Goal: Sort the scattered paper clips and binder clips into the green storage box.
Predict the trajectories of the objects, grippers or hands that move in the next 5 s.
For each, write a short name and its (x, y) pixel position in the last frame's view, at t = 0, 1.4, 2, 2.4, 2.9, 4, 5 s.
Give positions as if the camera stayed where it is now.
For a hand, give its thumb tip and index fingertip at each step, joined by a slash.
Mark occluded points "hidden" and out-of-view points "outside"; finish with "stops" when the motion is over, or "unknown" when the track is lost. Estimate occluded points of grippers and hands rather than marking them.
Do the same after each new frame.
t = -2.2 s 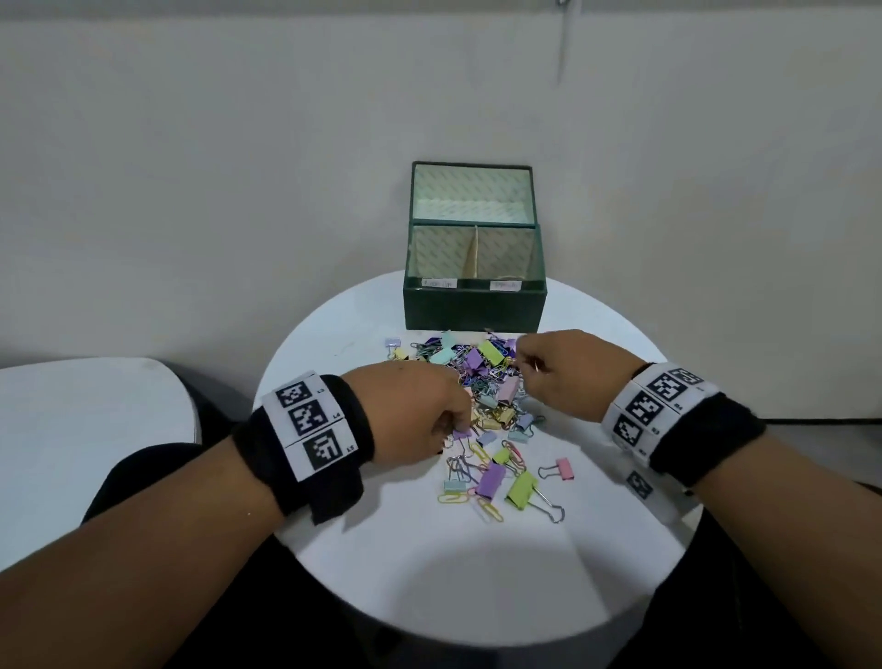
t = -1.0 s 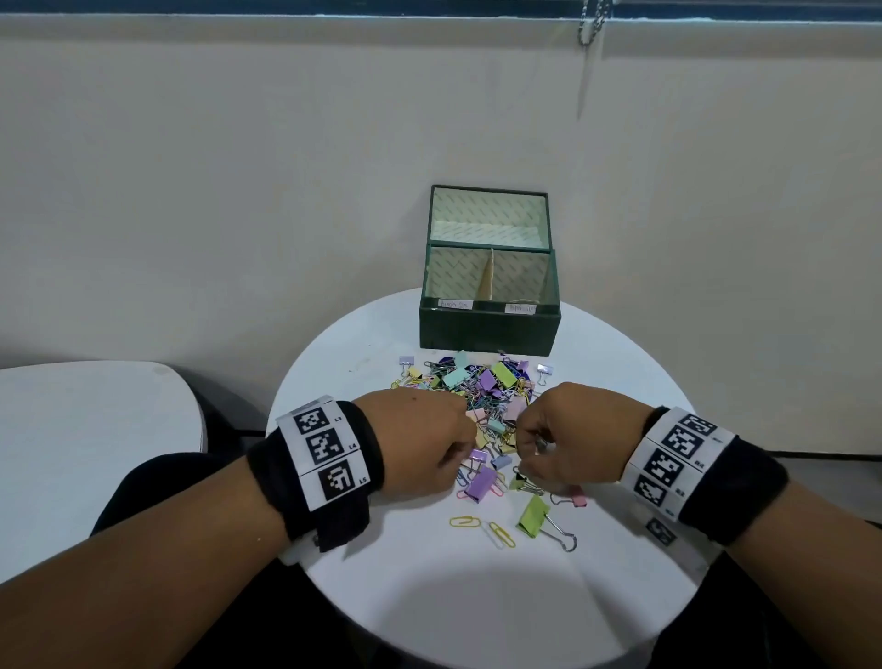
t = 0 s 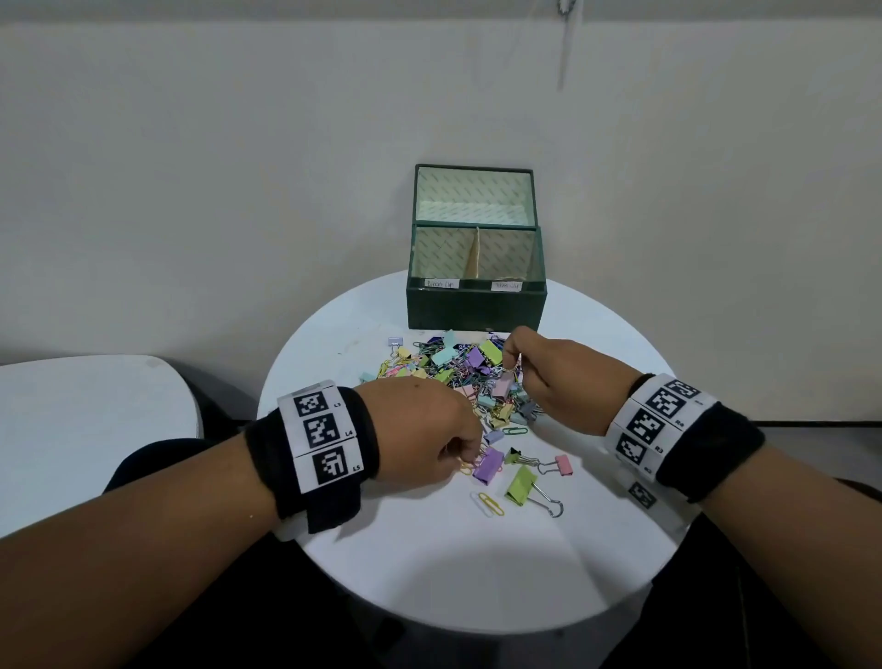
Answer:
white paper clip: (520, 368) hidden hidden hidden (566, 372) hidden hidden
left hand: (462, 455)/(470, 457) (472, 300)/(463, 316) (497, 257)/(489, 258) (511, 433)/(537, 401) (499, 391)/(504, 380) (490, 364)/(493, 368) (509, 385)/(506, 386)
right hand: (525, 368)/(511, 368) (569, 356)/(548, 366) (535, 381)/(520, 375) (547, 377)/(553, 387) (557, 380)/(545, 382) (546, 381)/(530, 384) (555, 384)/(559, 388)

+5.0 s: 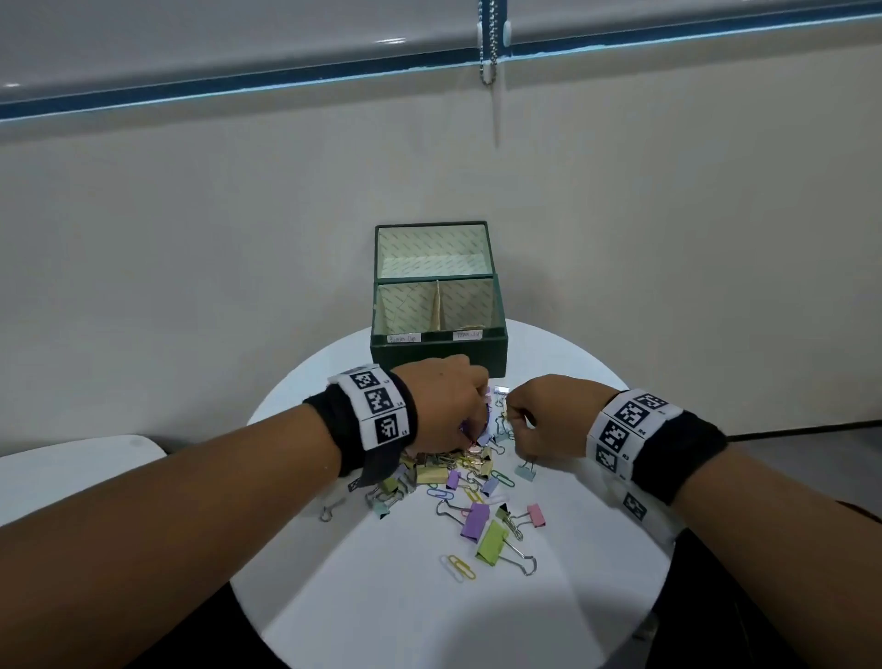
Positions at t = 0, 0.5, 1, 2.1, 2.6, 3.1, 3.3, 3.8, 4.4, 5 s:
white paper clip: hidden (527, 405) (503, 327) hidden hidden hidden hidden hidden hidden hidden
left hand: (477, 436)/(476, 437) (452, 317)/(453, 318) (380, 370)/(379, 369) (347, 394)/(374, 385) (358, 383)/(367, 373) (352, 382)/(374, 371) (355, 386)/(373, 376) (371, 376)/(383, 366) (454, 302)/(469, 301) (386, 386)/(400, 387)
right hand: (523, 431)/(528, 433) (513, 400)/(523, 412) (487, 326)/(495, 333) (449, 423)/(418, 408) (405, 410)/(392, 407) (417, 404)/(405, 408) (424, 335)/(414, 341) (484, 324)/(478, 332) (500, 397)/(463, 395) (487, 384)/(459, 391)

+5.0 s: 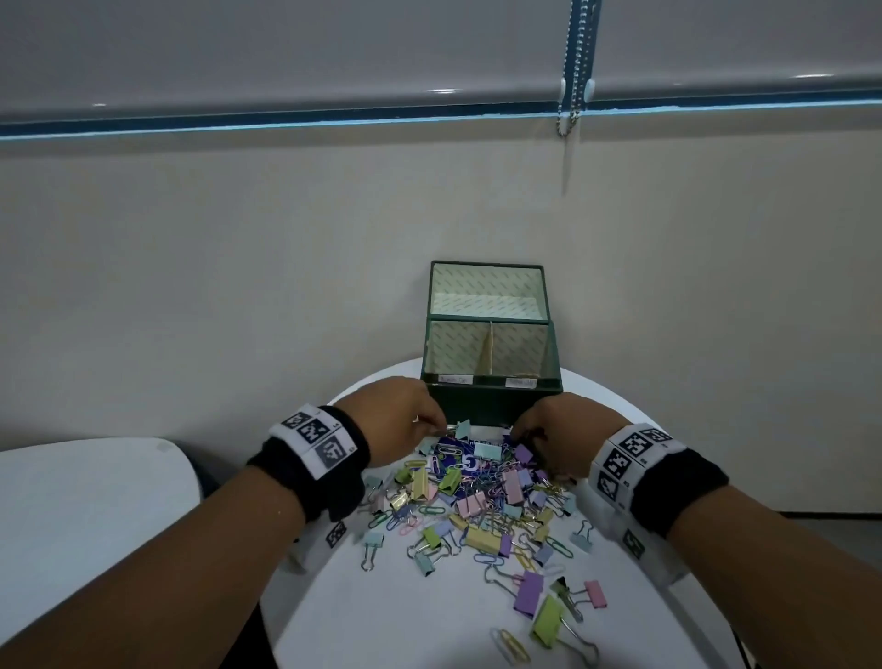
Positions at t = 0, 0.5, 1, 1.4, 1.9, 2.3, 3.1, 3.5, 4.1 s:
left hand: (436, 427)/(449, 429) (443, 455)/(452, 443) (448, 441)/(445, 447) (422, 404)/(424, 407) (421, 401)/(444, 392) (412, 401)/(444, 390) (492, 334)/(512, 329) (418, 366)/(414, 375) (387, 438)/(386, 451)
right hand: (538, 435)/(507, 438) (535, 441)/(512, 441) (506, 425)/(502, 432) (466, 454)/(448, 454) (480, 470)/(481, 474) (530, 353)/(522, 353) (542, 442)/(545, 455) (529, 444)/(547, 452) (521, 446)/(525, 449)

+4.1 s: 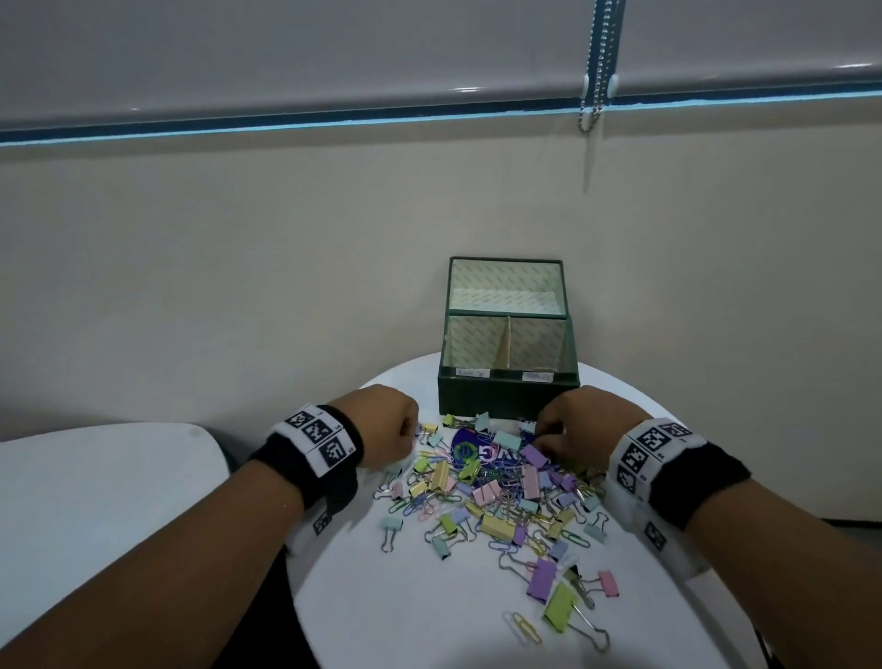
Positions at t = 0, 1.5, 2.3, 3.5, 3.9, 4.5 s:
left hand: (405, 428)/(404, 440) (415, 454)/(421, 457) (430, 423)/(427, 431) (538, 349)/(553, 347) (449, 434)/(457, 430) (434, 425)/(436, 431)
right hand: (535, 439)/(540, 442) (463, 447)/(440, 452) (544, 338)/(532, 341) (570, 429)/(550, 436) (529, 437)/(518, 441) (513, 443)/(498, 429)

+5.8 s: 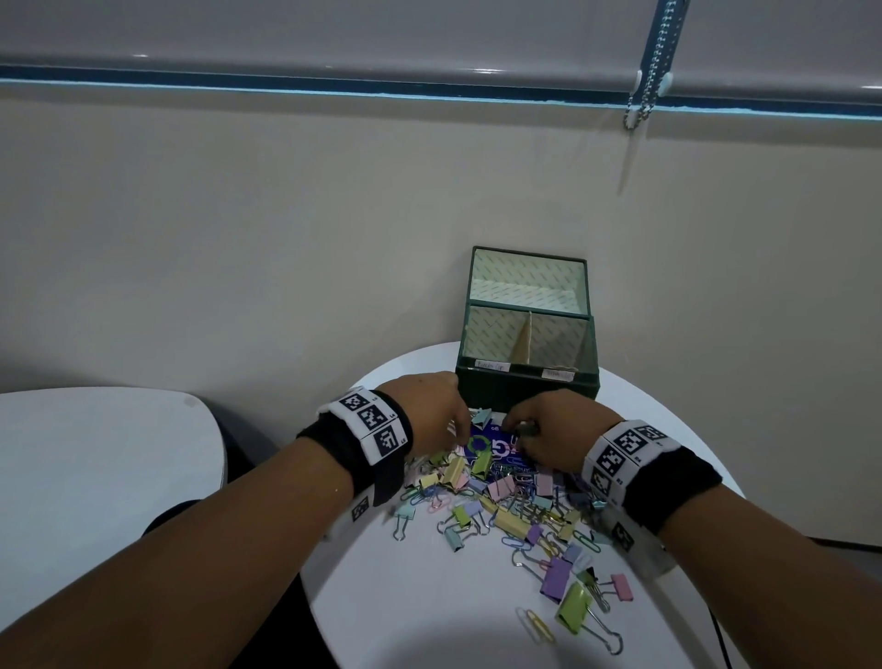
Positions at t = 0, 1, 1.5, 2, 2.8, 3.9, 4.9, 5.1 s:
pale yellow paper clip: hidden hidden (387, 400) (449, 375) (544, 335) hidden hidden hidden
left hand: (462, 439)/(474, 440) (448, 425)/(437, 430) (394, 396)/(414, 404) (422, 431)/(410, 436) (543, 328)/(537, 342) (480, 434)/(483, 431) (484, 471)/(482, 454) (480, 454)/(481, 451)
right hand: (520, 435)/(501, 430) (522, 425)/(531, 439) (518, 446)/(520, 450) (520, 426)/(521, 426) (578, 341)/(573, 345) (550, 454)/(538, 455) (543, 444)/(540, 450) (545, 414)/(545, 407)

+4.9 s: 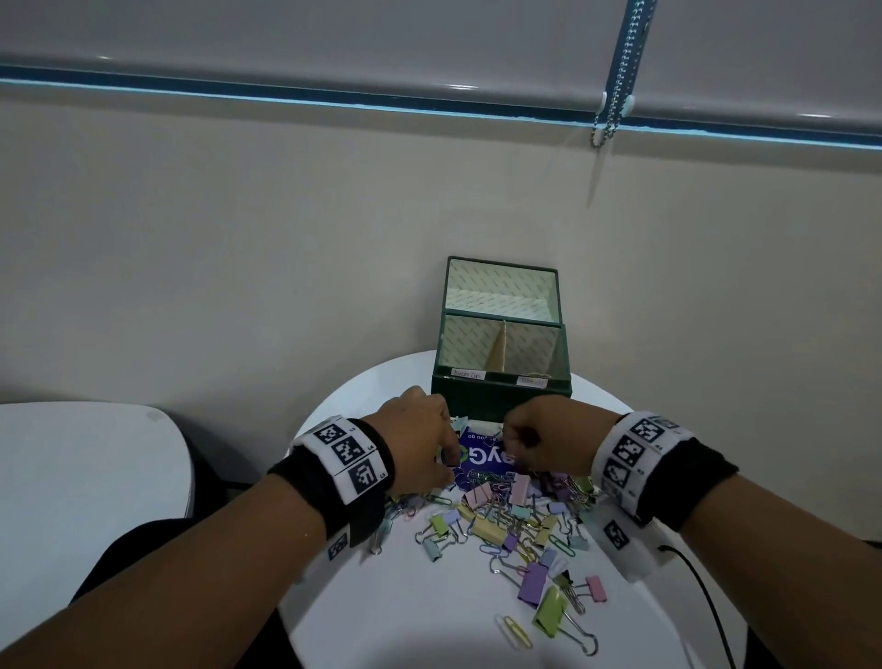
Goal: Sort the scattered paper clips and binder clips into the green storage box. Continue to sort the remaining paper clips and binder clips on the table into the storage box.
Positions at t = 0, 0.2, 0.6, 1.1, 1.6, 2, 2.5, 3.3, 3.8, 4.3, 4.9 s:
white paper clip: hidden (515, 408) (542, 355) hidden hidden hidden hidden hidden hidden hidden hidden
blue paper clip: hidden hidden hidden hidden hidden hidden hidden hidden (487, 413) (449, 376) (536, 339)
left hand: (461, 479)/(459, 462) (458, 462)/(459, 459) (457, 455)/(462, 456) (449, 462)/(452, 460) (486, 479)/(495, 461) (475, 469)/(469, 471) (482, 403)/(478, 409) (515, 470)/(519, 458) (479, 418)/(476, 420) (445, 391)/(448, 392) (528, 345)/(519, 351)
right hand: (519, 450)/(516, 457) (520, 421)/(520, 415) (544, 344)/(539, 335) (517, 451)/(495, 445) (514, 425)/(516, 430) (538, 356)/(525, 351) (565, 449)/(543, 447) (559, 451)/(551, 458) (561, 470)/(553, 467) (576, 439)/(576, 442) (590, 482)/(551, 480)

